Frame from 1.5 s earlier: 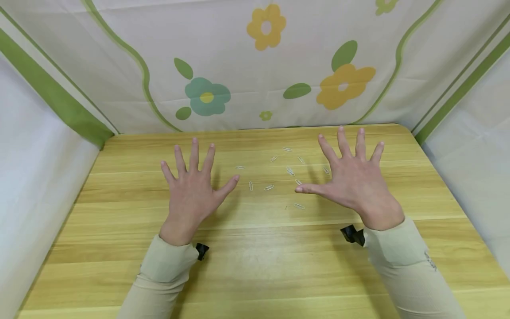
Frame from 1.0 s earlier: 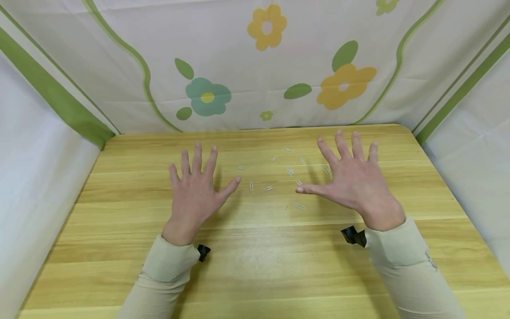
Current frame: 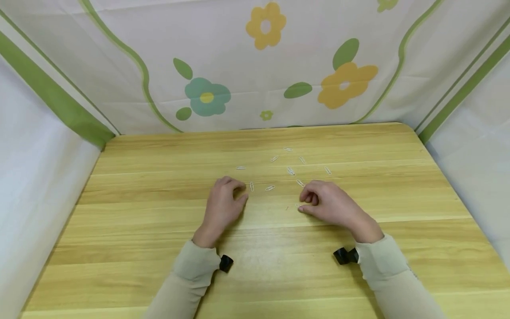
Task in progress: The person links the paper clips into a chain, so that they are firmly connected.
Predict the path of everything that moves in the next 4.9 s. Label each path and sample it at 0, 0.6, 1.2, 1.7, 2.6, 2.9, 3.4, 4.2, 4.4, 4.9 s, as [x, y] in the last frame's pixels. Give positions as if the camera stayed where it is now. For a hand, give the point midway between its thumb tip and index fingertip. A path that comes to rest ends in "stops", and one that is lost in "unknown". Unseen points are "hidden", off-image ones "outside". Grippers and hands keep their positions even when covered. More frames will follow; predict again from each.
white paper clip: [253, 187] [252, 185] [254, 185] [254, 185] [260, 181] [267, 179] [273, 179] [269, 173] [267, 173] [272, 176]
white paper clip: [301, 206] [301, 206] [301, 206] [299, 206] [294, 187] [292, 179] [284, 175] stops
left hand: [247, 193] [251, 188] [252, 189] [251, 190] [258, 183] [264, 180] [271, 179] [267, 170] [267, 168] [272, 175]
right hand: [301, 208] [302, 208] [302, 209] [302, 208] [297, 192] [295, 182] [286, 177] stops

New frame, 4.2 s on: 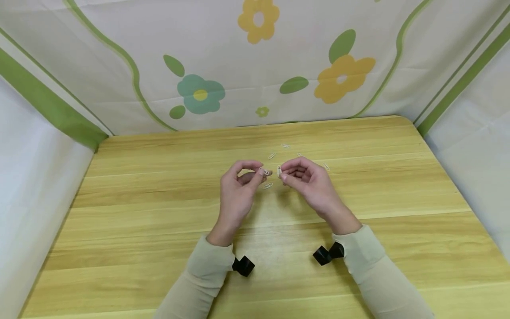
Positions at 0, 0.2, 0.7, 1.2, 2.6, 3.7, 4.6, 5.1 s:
white paper clip: [265, 172] [263, 172] [268, 175] [269, 174] [272, 179] [274, 187] hidden hidden
left hand: [263, 169] [263, 167] [268, 174] [271, 174] [270, 177] [278, 186] [273, 182] [274, 183]
right hand: [281, 175] [282, 173] [283, 173] [282, 174] [281, 178] [288, 174] [303, 182] [301, 184]

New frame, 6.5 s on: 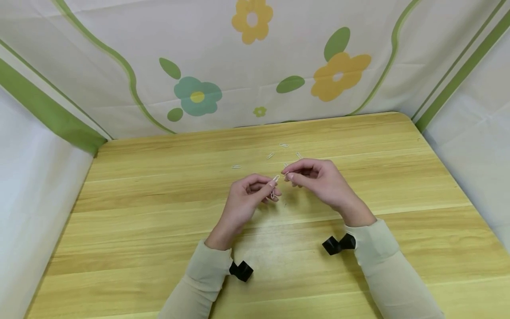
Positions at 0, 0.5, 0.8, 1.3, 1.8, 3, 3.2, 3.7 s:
white paper clip: [273, 194] [273, 196] [273, 196] [273, 199] [269, 197] [266, 194] [266, 194] [262, 194]
white paper clip: [285, 174] [282, 176] [282, 176] [282, 177] [279, 179] [278, 176] stops

